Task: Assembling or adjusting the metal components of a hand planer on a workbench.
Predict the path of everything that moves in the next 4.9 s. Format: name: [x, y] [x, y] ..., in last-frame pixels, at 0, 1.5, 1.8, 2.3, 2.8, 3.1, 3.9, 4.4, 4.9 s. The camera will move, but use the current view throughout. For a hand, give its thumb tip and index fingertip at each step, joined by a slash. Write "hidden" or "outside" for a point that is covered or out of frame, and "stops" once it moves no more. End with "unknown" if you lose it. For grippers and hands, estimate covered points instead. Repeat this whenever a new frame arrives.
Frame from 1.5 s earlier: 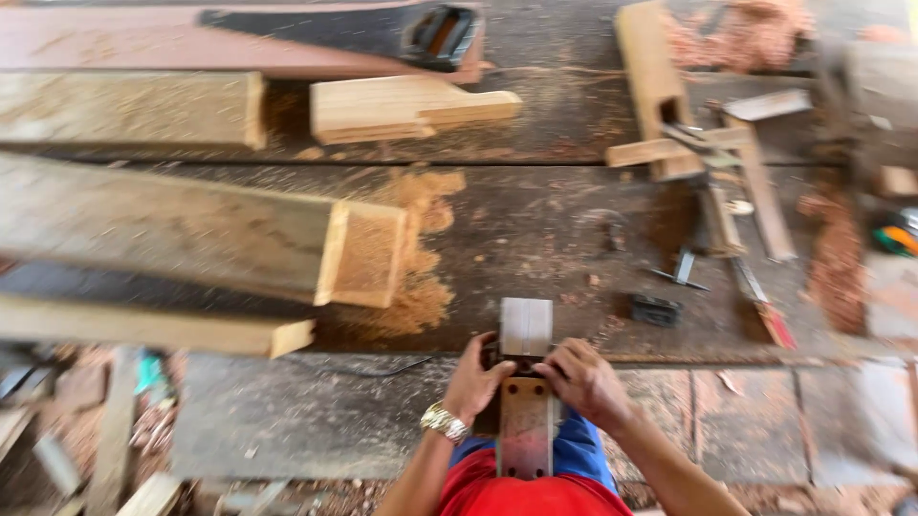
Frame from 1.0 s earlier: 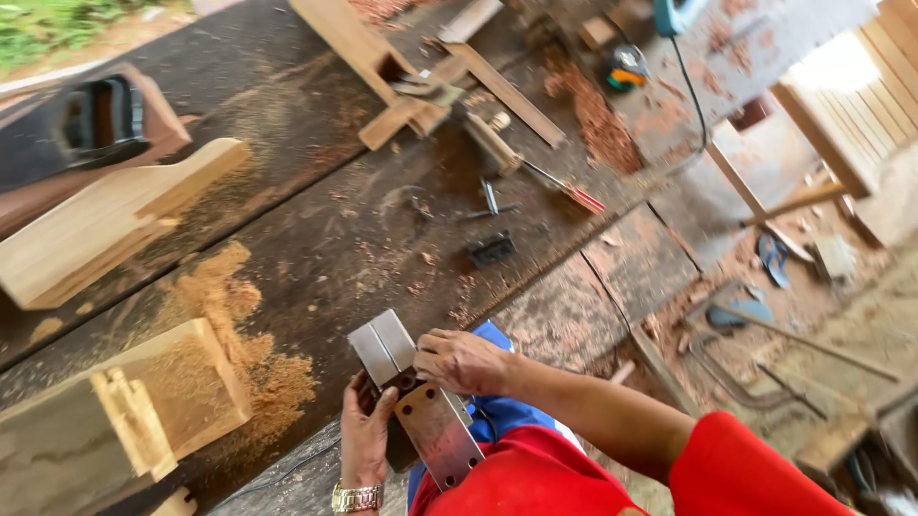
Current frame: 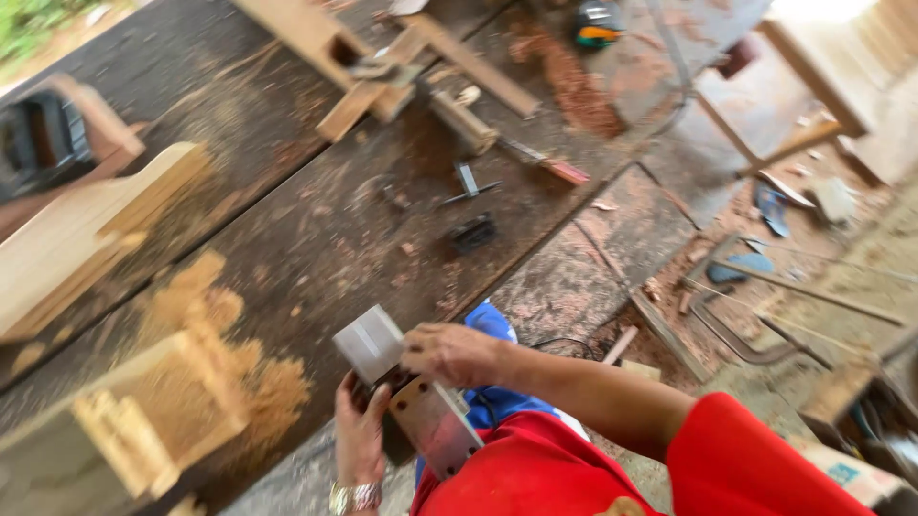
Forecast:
small metal bolt: hidden hidden hidden hidden hidden [399, 211] [379, 395] [379, 402] hidden
right hand: [420, 380]/[414, 366] [414, 376]/[410, 366] [413, 378]/[407, 367] [412, 375]/[411, 365] [399, 314]/[416, 317] [400, 214]/[405, 204] [388, 396]/[381, 389] [392, 403]/[378, 398] [382, 407]/[383, 391]

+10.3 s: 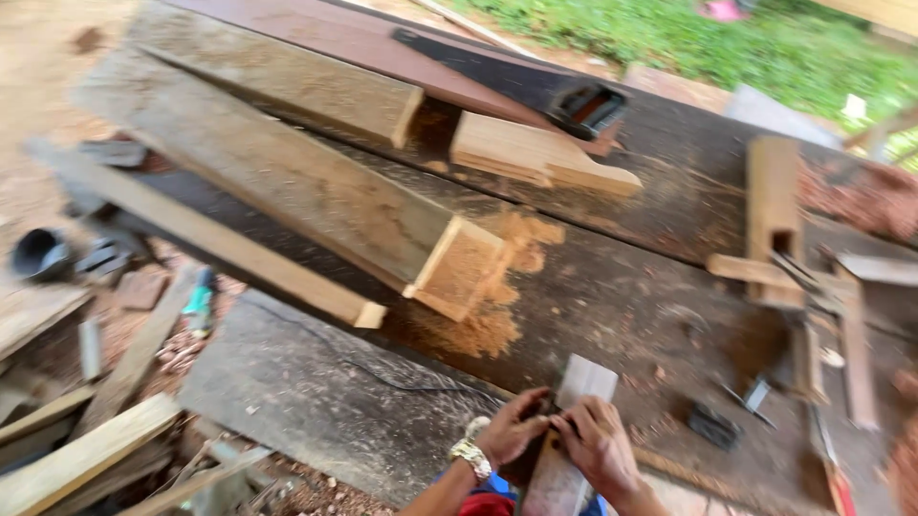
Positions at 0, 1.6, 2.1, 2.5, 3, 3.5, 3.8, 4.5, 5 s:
electric hand planer with metal sole: [568, 441] [568, 388] [569, 390] [570, 390] [561, 441] [569, 436] stops
left hand: [548, 422]/[550, 393] [546, 407]/[548, 381] [547, 408]/[548, 381] [548, 407]/[549, 381] [541, 419]/[541, 390] [553, 410]/[549, 382] [553, 407]/[550, 380] [561, 408]/[551, 382] [560, 405]/[547, 384]

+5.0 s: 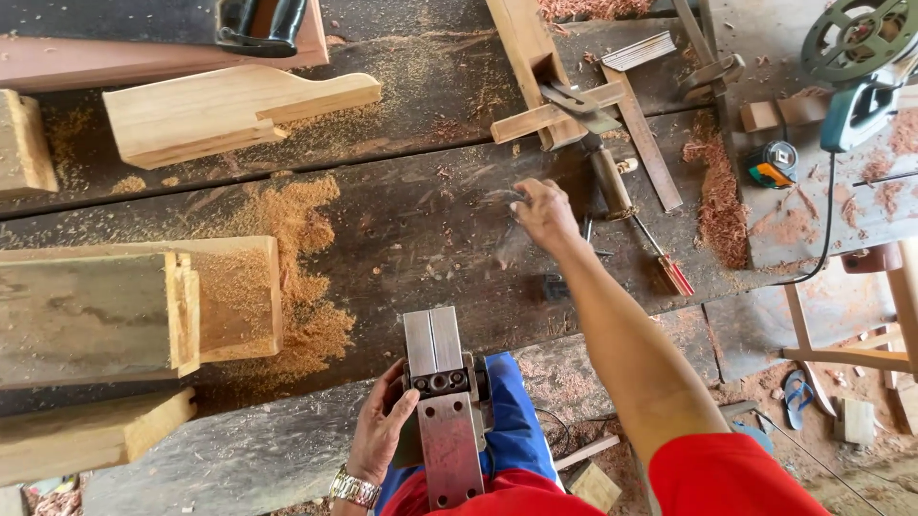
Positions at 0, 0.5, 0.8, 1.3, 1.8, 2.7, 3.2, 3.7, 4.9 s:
small metal bolt: [510, 221] [510, 232] [456, 368] [446, 383] [440, 391] hidden hidden hidden hidden
right hand: [518, 206]/[521, 190] [510, 226]/[509, 226] [462, 365]/[459, 364] [453, 388]/[456, 385] [446, 398]/[443, 388] [441, 401]/[456, 388] [441, 406]/[450, 393] [437, 406]/[449, 395] [444, 404]/[453, 397]

